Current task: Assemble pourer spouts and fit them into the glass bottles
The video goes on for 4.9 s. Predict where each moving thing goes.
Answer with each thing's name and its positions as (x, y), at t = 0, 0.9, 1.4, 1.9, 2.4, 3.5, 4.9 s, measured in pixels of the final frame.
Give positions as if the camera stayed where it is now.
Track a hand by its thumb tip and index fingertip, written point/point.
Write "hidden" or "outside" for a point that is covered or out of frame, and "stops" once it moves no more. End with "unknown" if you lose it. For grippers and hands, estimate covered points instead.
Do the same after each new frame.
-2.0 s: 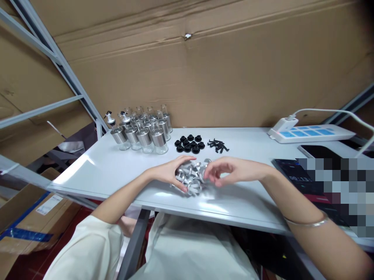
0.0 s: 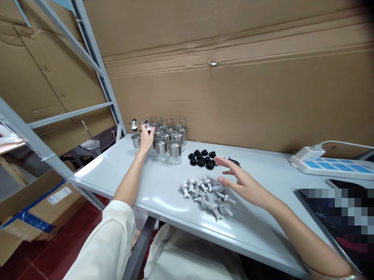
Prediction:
silver pourer spout body: (148, 126) (149, 123) (178, 139) (216, 181) (219, 201) (223, 203) (204, 163)
black spout lever: (147, 121) (147, 118) (178, 132) (222, 172) hidden hidden (243, 173)
black rubber stopper: (149, 131) (149, 128) (176, 144) (192, 171) (215, 206) (219, 208) hidden
left hand: (155, 126)/(150, 126) (154, 123)/(150, 122) (183, 142)/(177, 140) (222, 187)/(213, 188) (227, 217)/(212, 209) (230, 217)/(214, 219) (212, 169)/(203, 166)
right hand: (218, 177)/(213, 158) (217, 177)/(211, 161) (224, 170)/(217, 157) (221, 187)/(218, 167) (225, 200)/(213, 185) (231, 195)/(218, 193) (243, 174)/(247, 175)

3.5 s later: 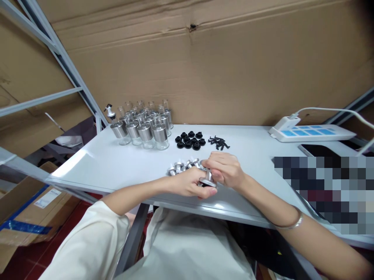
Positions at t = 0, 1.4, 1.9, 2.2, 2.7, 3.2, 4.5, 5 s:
silver pourer spout body: (207, 180) (188, 145) (189, 144) (190, 144) (190, 144) (196, 149) (200, 162) (202, 159)
left hand: (215, 192)/(200, 196) (196, 149)/(187, 147) (194, 149)/(191, 145) (195, 150)/(192, 146) (195, 149)/(192, 146) (199, 153)/(198, 149) (202, 164)/(198, 163) (202, 161)/(202, 160)
right hand: (214, 172)/(202, 171) (228, 150)/(231, 151) (228, 151)/(228, 150) (229, 148)/(228, 143) (227, 151)/(231, 151) (227, 144)/(229, 147) (203, 155)/(213, 168) (205, 153)/(219, 165)

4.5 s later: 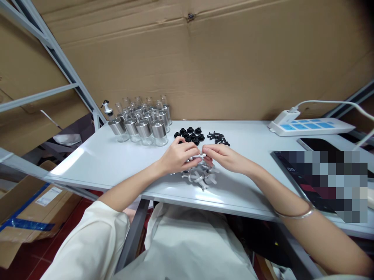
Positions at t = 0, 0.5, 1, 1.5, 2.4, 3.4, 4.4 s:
silver pourer spout body: (199, 156) (200, 154) (194, 145) (197, 149) (198, 153) stops
left hand: (200, 159)/(197, 158) (201, 156)/(200, 155) (194, 147)/(195, 145) (197, 151)/(197, 148) (199, 155)/(198, 152) stops
right hand: (201, 149)/(212, 162) (203, 147)/(217, 159) (212, 135)/(221, 149) (223, 141)/(224, 146) (234, 149)/(231, 149) (234, 150)/(224, 150) (230, 161)/(220, 155)

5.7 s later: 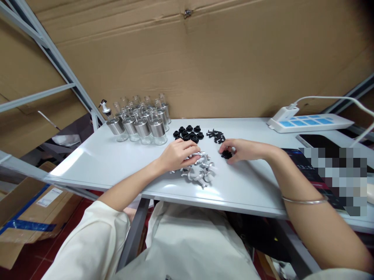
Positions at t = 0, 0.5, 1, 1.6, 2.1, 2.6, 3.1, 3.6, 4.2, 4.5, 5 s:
silver pourer spout body: (198, 154) (197, 154) (195, 153) (199, 143) (199, 150) (203, 143) (199, 139) (212, 160) (227, 186) (219, 176) (207, 159)
black rubber stopper: hidden hidden hidden (196, 143) (194, 150) (199, 142) (196, 138) (213, 159) (235, 186) (251, 193) (214, 159)
left hand: (200, 156)/(197, 153) (199, 156)/(197, 153) (199, 159)/(197, 150) (198, 156)/(195, 143) (194, 152)/(195, 147) (200, 143)/(194, 141) (198, 133)/(191, 143) (202, 137)/(194, 150) (229, 197)/(230, 174) (251, 205)/(252, 190) (215, 165)/(215, 152)
right hand: (229, 161)/(220, 154) (220, 157)/(219, 158) (197, 159)/(198, 157) (201, 144)/(204, 152) (200, 150)/(206, 159) (203, 142)/(209, 153) (201, 143)/(201, 148) (210, 141)/(202, 146) (211, 135)/(206, 138) (211, 136)/(206, 138) (216, 132)/(210, 133)

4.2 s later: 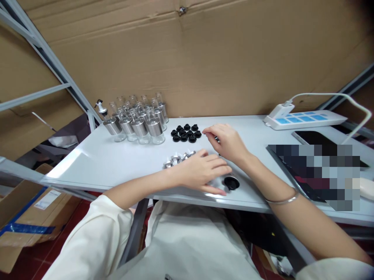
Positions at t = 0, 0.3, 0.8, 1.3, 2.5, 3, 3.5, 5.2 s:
silver pourer spout body: (224, 184) (217, 174) (204, 158) (194, 143) (196, 141) (194, 140) (190, 145) (178, 133)
black rubber stopper: (232, 184) (248, 190) (211, 157) (200, 143) (201, 141) (200, 140) (196, 146) hidden
left hand: (227, 195)/(227, 172) (248, 202)/(249, 187) (212, 163)/(212, 150) (200, 149)/(197, 137) (200, 149)/(198, 136) (198, 143)/(199, 139) (194, 139)/(189, 150) (179, 137)/(179, 132)
right hand: (208, 134)/(203, 136) (209, 134)/(203, 137) (213, 130)/(207, 132) (203, 145)/(201, 144) (201, 144)/(201, 146) (199, 146)/(201, 146) (198, 151)/(198, 148) unknown

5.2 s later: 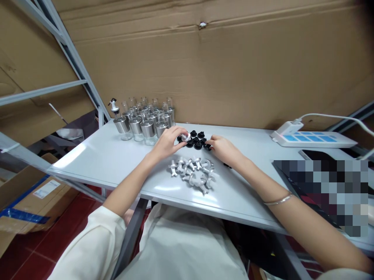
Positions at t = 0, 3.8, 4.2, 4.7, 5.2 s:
silver pourer spout body: (186, 138) (166, 175) stops
silver pourer with black lever: (114, 106) (129, 134) (131, 133) (131, 133) (140, 133)
glass bottle with steel sleeve: (118, 119) (139, 164) (140, 163) (141, 163) (148, 164)
left hand: (186, 142)/(187, 137) (138, 137)/(134, 136) (141, 136)/(136, 137) (140, 136)/(135, 135) (148, 134)/(144, 133)

